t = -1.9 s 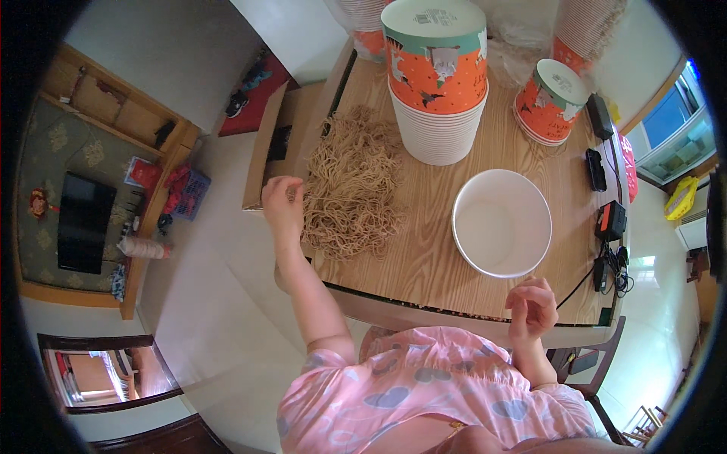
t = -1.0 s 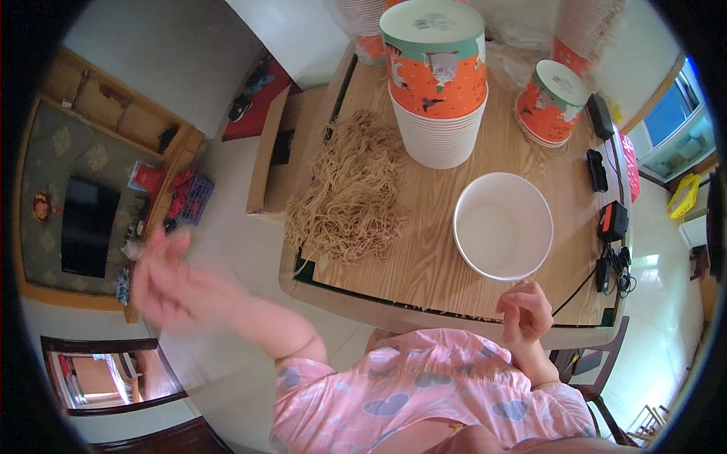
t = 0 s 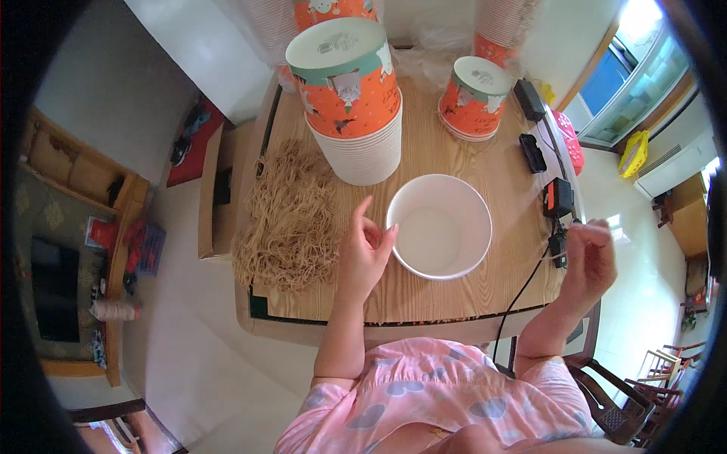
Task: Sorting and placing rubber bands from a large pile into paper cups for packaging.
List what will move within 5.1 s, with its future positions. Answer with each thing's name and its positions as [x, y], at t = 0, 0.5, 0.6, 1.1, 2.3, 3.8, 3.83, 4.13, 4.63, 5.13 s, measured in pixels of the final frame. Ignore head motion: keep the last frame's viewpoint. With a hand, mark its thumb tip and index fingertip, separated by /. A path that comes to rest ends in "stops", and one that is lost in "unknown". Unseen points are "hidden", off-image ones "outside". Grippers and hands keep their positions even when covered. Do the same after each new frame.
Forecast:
orange paper bucket with white interior: [438, 226] [438, 226] [438, 226] [438, 226] [421, 254] [428, 252] [428, 252] [430, 249] [442, 260] [438, 261]
tan twine strand: [559, 252] [412, 251] [415, 249] [516, 230] [479, 252] [480, 252] [480, 252] [451, 277] [420, 243] [392, 251]
left hand: [392, 231]/[375, 206] [383, 268]/[379, 248] [377, 269]/[376, 251] [461, 287]/[463, 262] [403, 290]/[387, 247] [430, 295]/[421, 267] [430, 295]/[421, 267] [429, 293]/[427, 276] [420, 287]/[424, 274] [392, 258]/[389, 231]
right hand: [556, 230]/[563, 230] [416, 256]/[416, 252] [421, 250]/[420, 245] [532, 219]/[533, 219] [417, 292]/[423, 282] [439, 290]/[444, 282] [440, 289]/[446, 281] [456, 276]/[461, 270] [425, 245]/[426, 240] [399, 247]/[402, 253]

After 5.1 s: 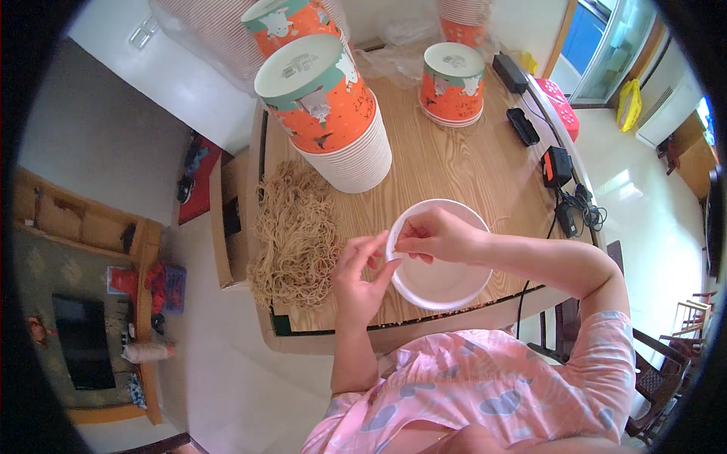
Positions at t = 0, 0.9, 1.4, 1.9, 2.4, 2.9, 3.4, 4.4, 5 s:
tan twine strand: [394, 252] [398, 246] [402, 256] [395, 255] [398, 264] [400, 263] [400, 263] [396, 218] [395, 222]
left hand: [395, 259]/[387, 234] [392, 254]/[386, 242] [397, 260]/[391, 257] [389, 258]/[385, 257] [379, 258]/[394, 270] [394, 266]/[394, 264] [383, 263]/[384, 255] [383, 233]/[388, 220] [387, 237]/[392, 224]
right hand: [400, 247]/[405, 252] [402, 251]/[404, 245] [406, 258]/[406, 252] [405, 262]/[403, 254] [422, 273]/[414, 264] [420, 273]/[416, 265] [411, 266]/[410, 256] [405, 236]/[409, 231] [404, 234]/[409, 229]

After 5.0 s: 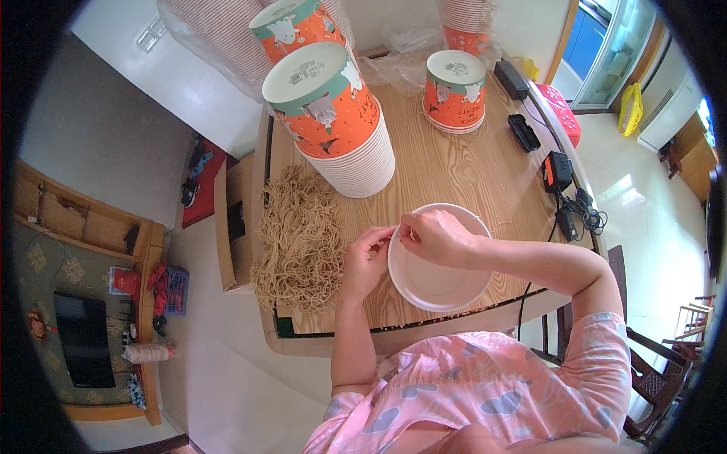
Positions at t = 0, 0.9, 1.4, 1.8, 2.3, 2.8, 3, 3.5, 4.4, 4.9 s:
orange paper bucket with white interior: [441, 258] [450, 251] [435, 267] [447, 275] stops
tan twine strand: [398, 227] [399, 309] [409, 264] [413, 249] [423, 231] [421, 238] [416, 240] [420, 245] stops
left hand: [390, 242]/[395, 228] [400, 256]/[404, 258] [399, 256]/[401, 255] [414, 252]/[413, 245] [427, 243]/[429, 240] [424, 243]/[426, 243] stops
right hand: [407, 238]/[411, 233] [432, 384]/[405, 370] [410, 250]/[403, 242] [418, 249]/[421, 242] [411, 215]/[412, 212] [415, 233]/[424, 233] [404, 234]/[422, 230] [412, 243]/[404, 234] [422, 239]/[420, 237] [415, 236]/[420, 231]

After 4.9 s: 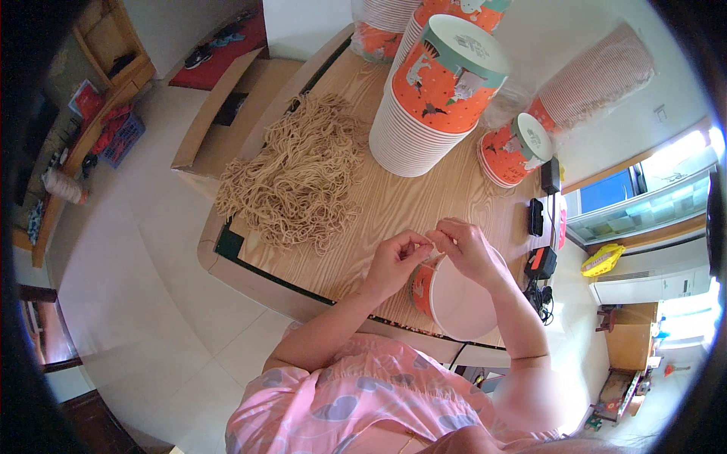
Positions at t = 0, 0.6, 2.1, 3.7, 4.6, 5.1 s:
tan twine strand: [433, 246] [431, 245] [428, 263] stops
left hand: [429, 249]/[427, 249] [426, 249]/[425, 250] [426, 268]/[426, 263] [417, 259]/[421, 261] [418, 264]/[420, 255] [420, 267]/[419, 260]
right hand: [433, 239]/[437, 237] [437, 244]/[431, 234] [435, 265]/[439, 257] stops

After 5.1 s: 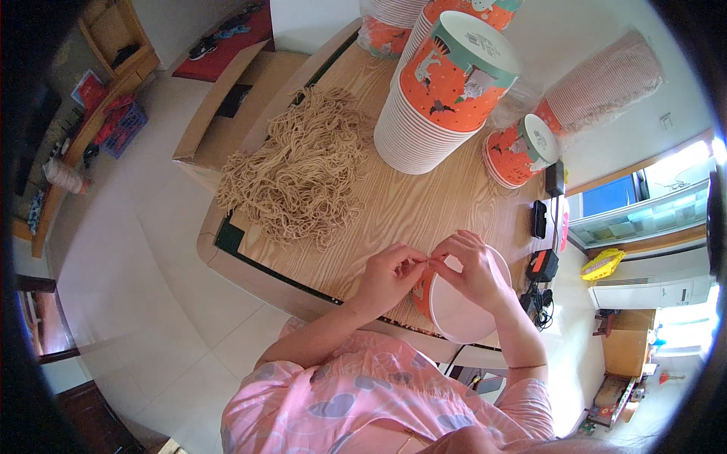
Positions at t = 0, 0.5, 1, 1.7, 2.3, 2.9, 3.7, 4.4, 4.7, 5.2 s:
tan twine strand: [428, 261] [421, 273] [429, 267] [419, 273] [421, 271] stops
left hand: [422, 266]/[422, 259] [407, 278]/[407, 272] [422, 279]/[424, 269] [412, 266]/[416, 265] [414, 272]/[414, 268] [410, 274]/[410, 272] [414, 274]/[414, 267] [408, 268]/[411, 270] [409, 272]/[411, 269] [410, 264]/[407, 262]
right hand: [436, 264]/[439, 257] [436, 258]/[438, 255] [435, 261]/[437, 255] [423, 283]/[430, 270] [426, 277]/[432, 271] stops

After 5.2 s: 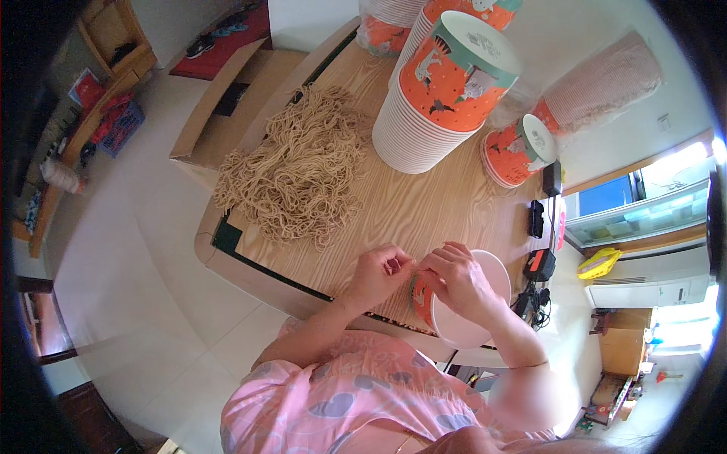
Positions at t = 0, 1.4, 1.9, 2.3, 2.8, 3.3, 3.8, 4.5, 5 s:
orange paper bucket with white interior: [461, 300] [460, 305] [460, 305] [460, 305] [460, 305] [460, 305] [460, 305] [460, 305] [451, 312]
tan twine strand: [416, 267] [413, 257] [417, 253] [413, 252] [412, 258] [415, 267] [408, 265] [417, 271] [371, 265]
left hand: [409, 264]/[405, 262] [407, 259]/[408, 253] [405, 252]/[404, 247] [403, 246]/[402, 241] [402, 258]/[402, 251] [404, 267]/[400, 261] [397, 262]/[394, 258] [400, 272]/[396, 267] [425, 276]/[420, 271]
right hand: [426, 276]/[426, 269] [418, 262]/[422, 254] [429, 251]/[426, 251] [420, 255]/[421, 251] [419, 259]/[421, 255] [426, 266]/[428, 260] [417, 269]/[418, 262] [434, 275]/[436, 268] [448, 284]/[433, 267]

